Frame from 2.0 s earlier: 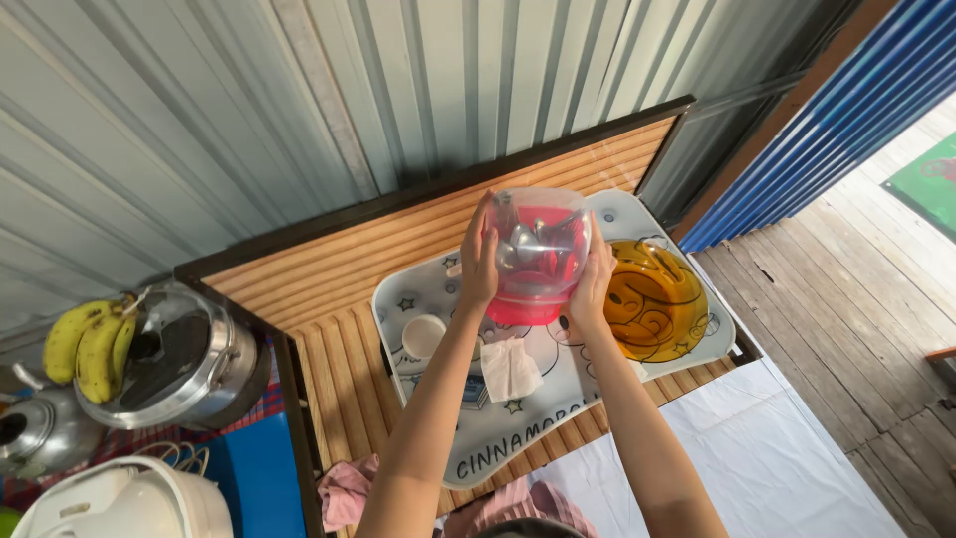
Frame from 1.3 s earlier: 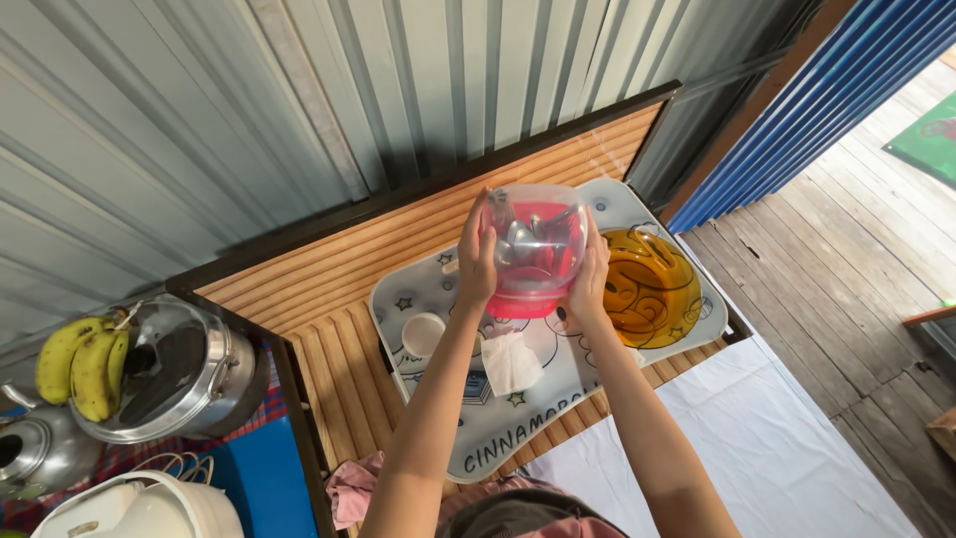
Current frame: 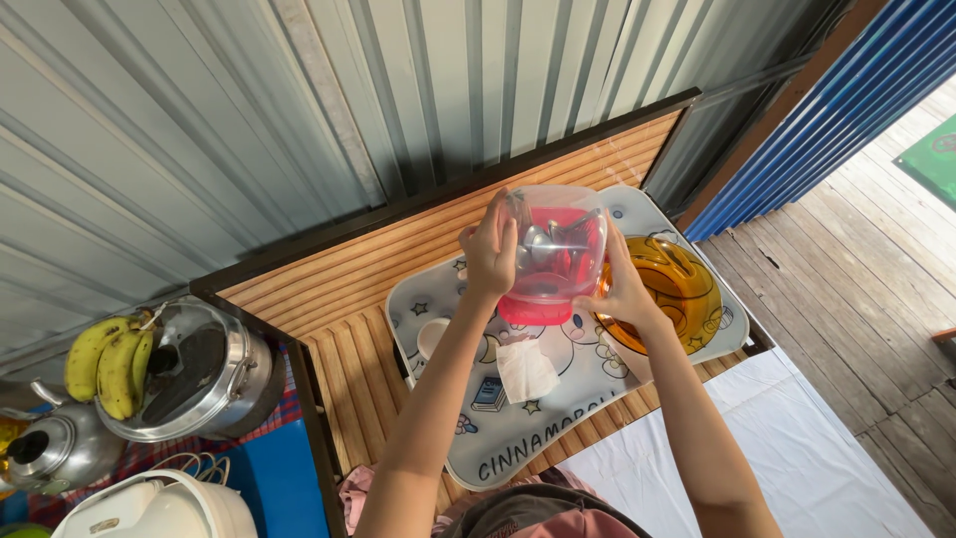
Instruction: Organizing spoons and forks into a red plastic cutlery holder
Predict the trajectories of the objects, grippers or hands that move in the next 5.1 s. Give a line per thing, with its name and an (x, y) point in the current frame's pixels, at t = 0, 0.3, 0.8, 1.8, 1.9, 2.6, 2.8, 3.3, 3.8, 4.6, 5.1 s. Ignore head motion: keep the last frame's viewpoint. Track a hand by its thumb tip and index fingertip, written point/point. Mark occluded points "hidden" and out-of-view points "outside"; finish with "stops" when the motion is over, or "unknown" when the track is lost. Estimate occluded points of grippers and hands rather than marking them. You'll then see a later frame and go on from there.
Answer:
clear plastic lid: (553, 242) (553, 235) (553, 224) (565, 162) (563, 161) (564, 159) (563, 160) (558, 152) (560, 161) (564, 160) (560, 153)
left hand: (510, 224)/(503, 189) (511, 207)/(505, 182) (508, 189)/(504, 176) (490, 191)/(504, 172) (494, 193)/(507, 174) (505, 200)/(509, 204) (506, 200)/(508, 203) (504, 201)/(505, 200) (505, 202)/(506, 199) (506, 201)/(508, 202) (489, 267)/(486, 259)
right hand: (571, 304)/(604, 212) (573, 303)/(602, 208) (579, 283)/(601, 204) (634, 180)/(597, 183) (624, 186)/(591, 188) (603, 194)/(585, 203) (603, 196)/(584, 204) (596, 200)/(582, 202) (591, 206)/(587, 203) (603, 197)/(590, 205) (615, 274)/(615, 259)

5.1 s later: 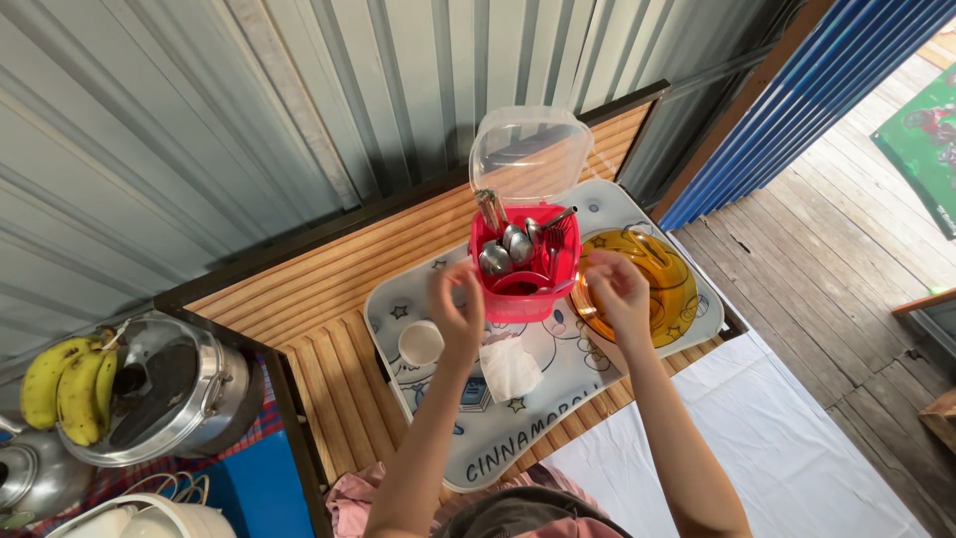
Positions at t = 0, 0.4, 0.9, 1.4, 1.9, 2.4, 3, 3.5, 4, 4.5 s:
steel spoon: hidden hidden hidden (493, 254) (495, 241) (629, 259) (619, 290) stops
left hand: (461, 273)/(458, 265) (506, 297)/(504, 288) (482, 295)/(478, 285) (490, 253)/(479, 248) (475, 226)/(476, 223) (595, 276)/(596, 260) (609, 342)/(606, 315) (614, 339)/(613, 312) (510, 299)/(515, 283) (484, 266)/(483, 248)
right hand: (590, 274)/(590, 259) (566, 297)/(564, 280) (563, 313)/(561, 291) (545, 304)/(559, 269) (510, 283)/(522, 250) (628, 292)/(634, 281) (621, 310)/(624, 297) (618, 310)/(623, 297) (578, 291)/(578, 273) (504, 286)/(519, 254)

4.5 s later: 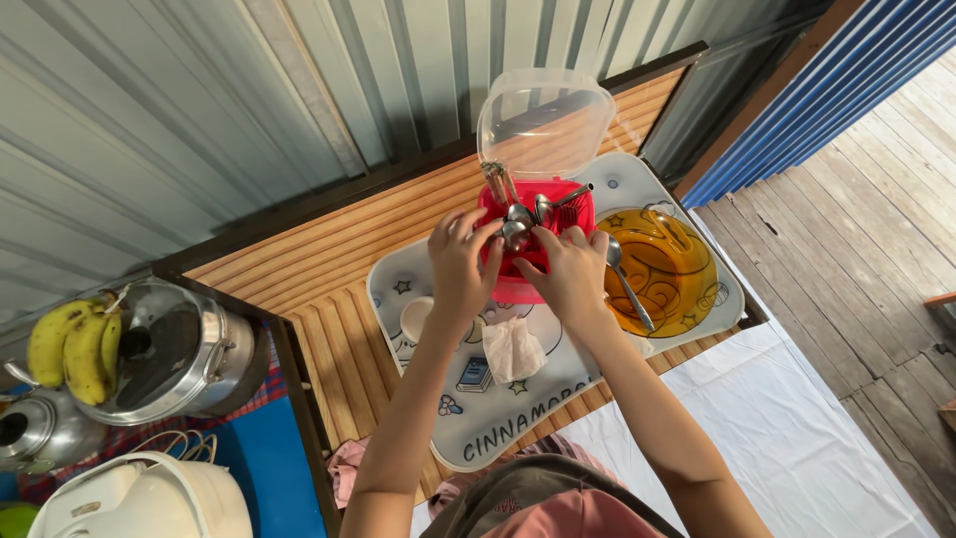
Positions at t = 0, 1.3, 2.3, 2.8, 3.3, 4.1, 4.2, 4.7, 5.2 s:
steel spoon: (515, 235) (674, 238) (646, 281) (644, 268) stops
white paper tissue: (512, 350) (512, 350) (512, 350) (512, 350) (536, 338) (538, 325) (535, 326) (522, 324) (522, 324)
small folded tissue strip: hidden (642, 340) (642, 340) (644, 337) (646, 335) (580, 324) (577, 328) (568, 326) (568, 326)
left hand: (498, 242)/(498, 222) (647, 285)/(648, 246) (632, 324)/(639, 296) (626, 321)/(630, 289) (533, 342)/(533, 326) (529, 341)/(533, 327) (525, 341)/(528, 324) (490, 284)/(488, 268) (503, 231)/(507, 209)
right hand: (518, 263)/(536, 230) (666, 262)/(665, 246) (643, 293)/(647, 280) (643, 287)/(643, 271) (639, 344)/(668, 340) (573, 344)/(586, 334) (568, 351)/(587, 335) (588, 303)/(602, 288) (515, 247)/(530, 220)

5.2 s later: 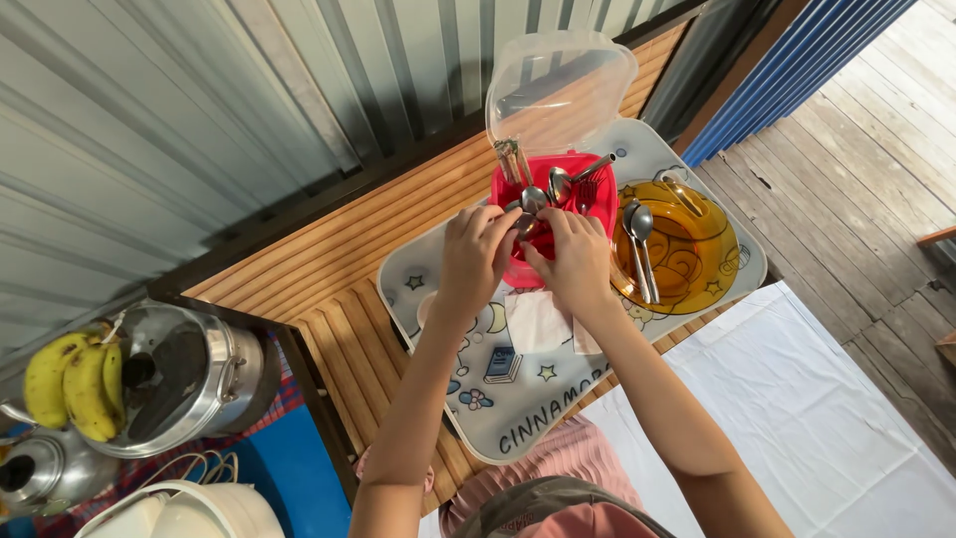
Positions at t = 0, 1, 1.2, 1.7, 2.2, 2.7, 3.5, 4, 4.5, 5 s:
steel spoon: (524, 226) (702, 250) (699, 261) (659, 263) (663, 265) (670, 264) (667, 275) stops
steel spoon: hidden hidden hidden hidden hidden hidden (513, 239) (522, 229) (693, 233) (662, 263)
left hand: (514, 233)/(518, 209) (686, 254)/(709, 228) (708, 280)/(702, 231) (640, 305)/(623, 253) (641, 310)/(626, 260) (637, 315)/(640, 266) (493, 250)/(494, 227) (507, 240)/(510, 214) (629, 300)/(628, 260) (659, 319)/(653, 290)
right hand: (526, 248)/(541, 217) (684, 269)/(688, 257) (701, 283)/(701, 266) (660, 276)/(659, 265) (661, 279)/(665, 264) (672, 261)/(680, 246) (523, 263)/(532, 226) (522, 251)/(534, 213) (721, 237)/(713, 198) (669, 276)/(669, 270)

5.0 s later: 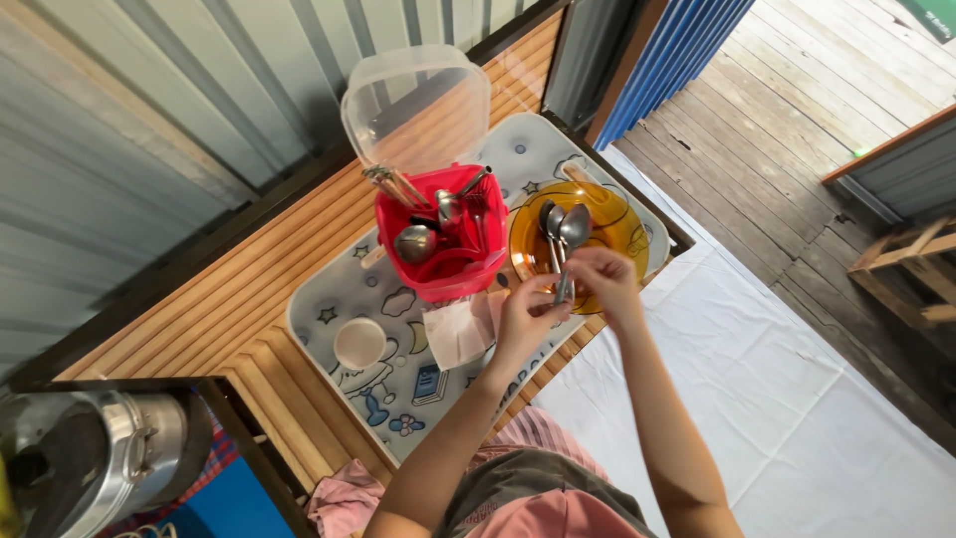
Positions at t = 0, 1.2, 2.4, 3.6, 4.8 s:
steel spoon: (415, 242) (415, 242) (416, 240) (577, 255) (546, 265)
left hand: (568, 307)/(560, 279) (527, 307)/(525, 280) (401, 252)/(402, 259) (567, 312)/(564, 284) (392, 271)/(395, 246)
right hand: (574, 263)/(574, 256) (535, 236)/(537, 226) (432, 262)/(427, 243) (583, 265)/(588, 242) (421, 284)/(425, 247)

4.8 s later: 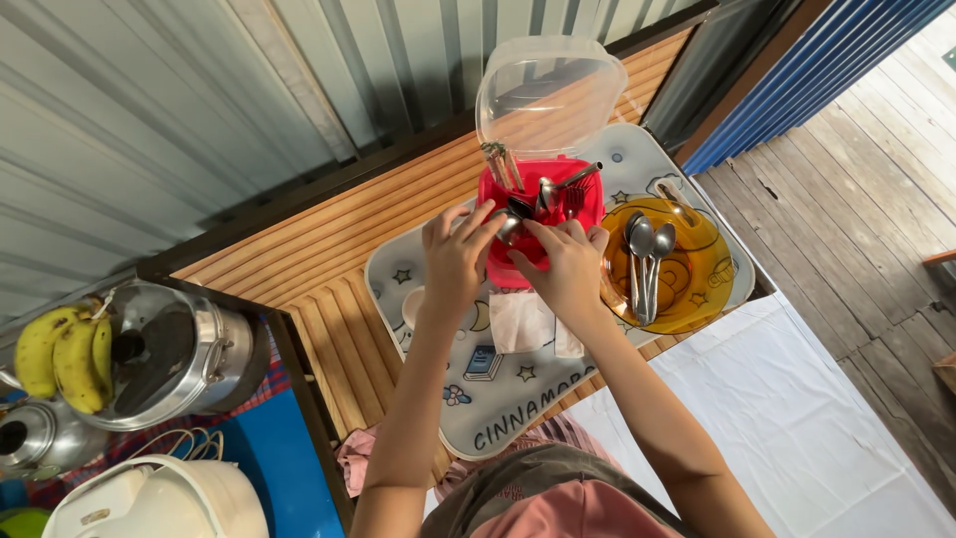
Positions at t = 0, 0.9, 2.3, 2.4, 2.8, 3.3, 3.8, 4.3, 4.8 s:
steel spoon: (506, 226) (641, 245) hidden hidden hidden hidden hidden hidden hidden
steel spoon: hidden hidden hidden hidden hidden (543, 204) (647, 270) (669, 264) (652, 263)
left hand: (490, 238)/(500, 215) (630, 267)/(626, 225) (589, 283)/(602, 261) (559, 249)/(570, 228) (527, 198)/(542, 178) (524, 196)/(533, 180) (631, 271)/(651, 246) (645, 307)/(649, 275) (641, 308)/(648, 286)
right hand: (514, 256)/(527, 222) (644, 253)/(651, 243) (638, 235)/(644, 219) (606, 226)/(614, 207) (564, 232)/(570, 207) (556, 226)/(567, 199) (630, 288)/(632, 277) (666, 294)/(670, 276) (657, 287)/(659, 277)

